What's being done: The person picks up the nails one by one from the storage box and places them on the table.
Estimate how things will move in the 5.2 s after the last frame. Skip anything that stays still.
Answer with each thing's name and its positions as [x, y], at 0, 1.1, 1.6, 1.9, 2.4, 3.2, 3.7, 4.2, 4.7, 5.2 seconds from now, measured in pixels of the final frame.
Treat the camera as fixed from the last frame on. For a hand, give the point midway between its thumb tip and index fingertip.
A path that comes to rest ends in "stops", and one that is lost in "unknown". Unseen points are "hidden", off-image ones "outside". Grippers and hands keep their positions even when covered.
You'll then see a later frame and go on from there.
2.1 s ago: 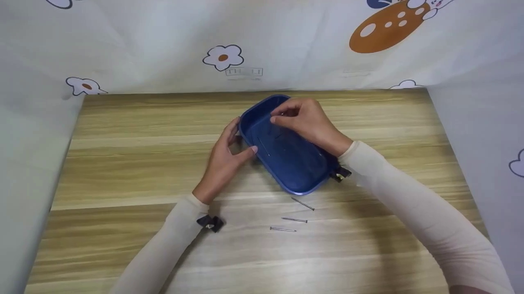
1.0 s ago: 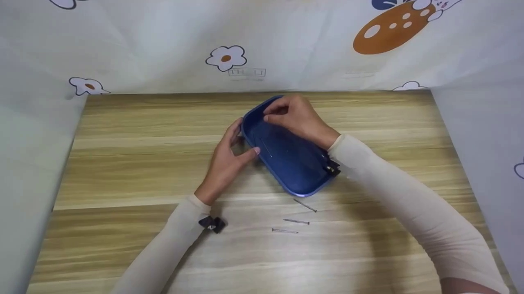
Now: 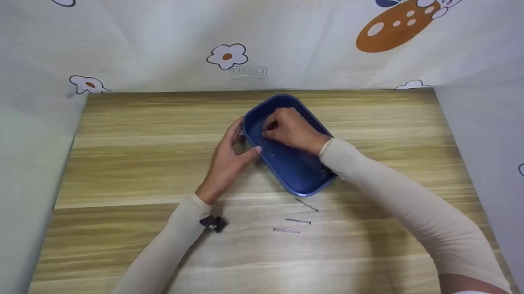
metal nail: [269, 146] [269, 147] [273, 145] [276, 142] [285, 145] [322, 177] [336, 199] [336, 207] [333, 210] [329, 212]
right hand: [259, 134] [262, 137] [273, 136] [278, 133] [292, 142] [330, 174] [346, 194] [346, 201] [338, 204] [334, 204]

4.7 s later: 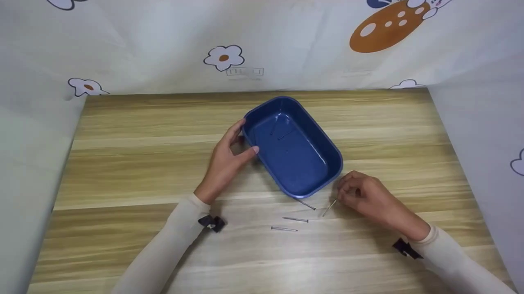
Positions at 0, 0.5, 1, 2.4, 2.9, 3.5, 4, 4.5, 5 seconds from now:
right hand: [335, 202] [331, 202] [329, 200] [337, 167] [328, 157] [316, 149] [308, 145] [302, 142] [297, 139]

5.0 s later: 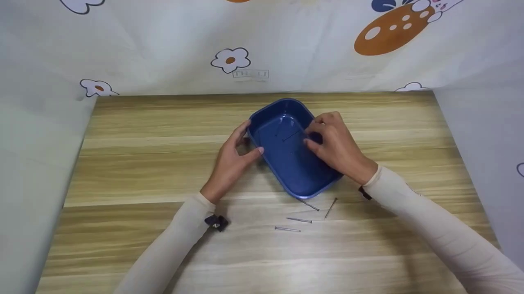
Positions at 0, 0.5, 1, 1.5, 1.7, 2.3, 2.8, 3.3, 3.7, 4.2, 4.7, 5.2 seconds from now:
metal nail: [291, 136] [291, 136] [291, 136] [291, 136] [291, 136] [286, 139] [287, 137] hidden hidden hidden [314, 143] [334, 161]
right hand: [302, 140] [297, 140] [294, 141] [292, 138] [291, 138] [285, 141] [288, 139] [289, 134] [289, 136] [296, 142] [314, 150] [334, 167]

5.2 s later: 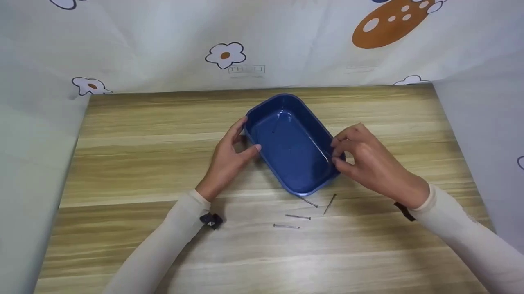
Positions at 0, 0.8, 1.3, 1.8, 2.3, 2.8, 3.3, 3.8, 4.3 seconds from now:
metal nail: [332, 157] [350, 181] [349, 189] [347, 189] [345, 187] [348, 189] [348, 189] hidden hidden
right hand: [332, 163] [351, 187] [347, 192] [345, 190] [344, 187] [349, 165] [334, 150] [324, 149] [325, 148]

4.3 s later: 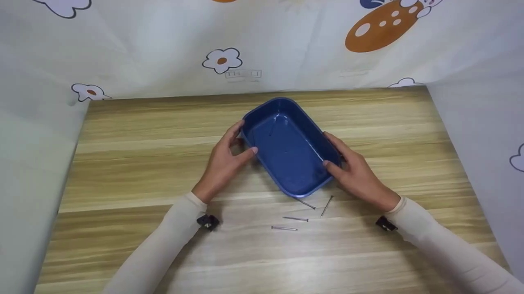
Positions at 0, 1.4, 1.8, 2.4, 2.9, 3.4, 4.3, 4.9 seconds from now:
left hand: [247, 136] [265, 138] [268, 137] [271, 142] [273, 142] [272, 139] [270, 137] [271, 134]

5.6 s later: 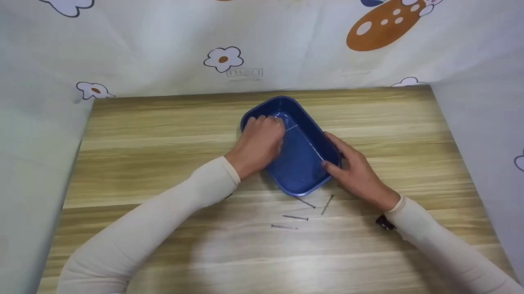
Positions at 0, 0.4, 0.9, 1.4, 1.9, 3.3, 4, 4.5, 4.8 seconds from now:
metal nail: [289, 129] [286, 138] [276, 154] [270, 177] [264, 195] [261, 192] stops
left hand: [274, 136] [268, 146] [259, 164] [256, 186] [248, 200] [248, 187] [250, 160] [251, 143] [251, 137]

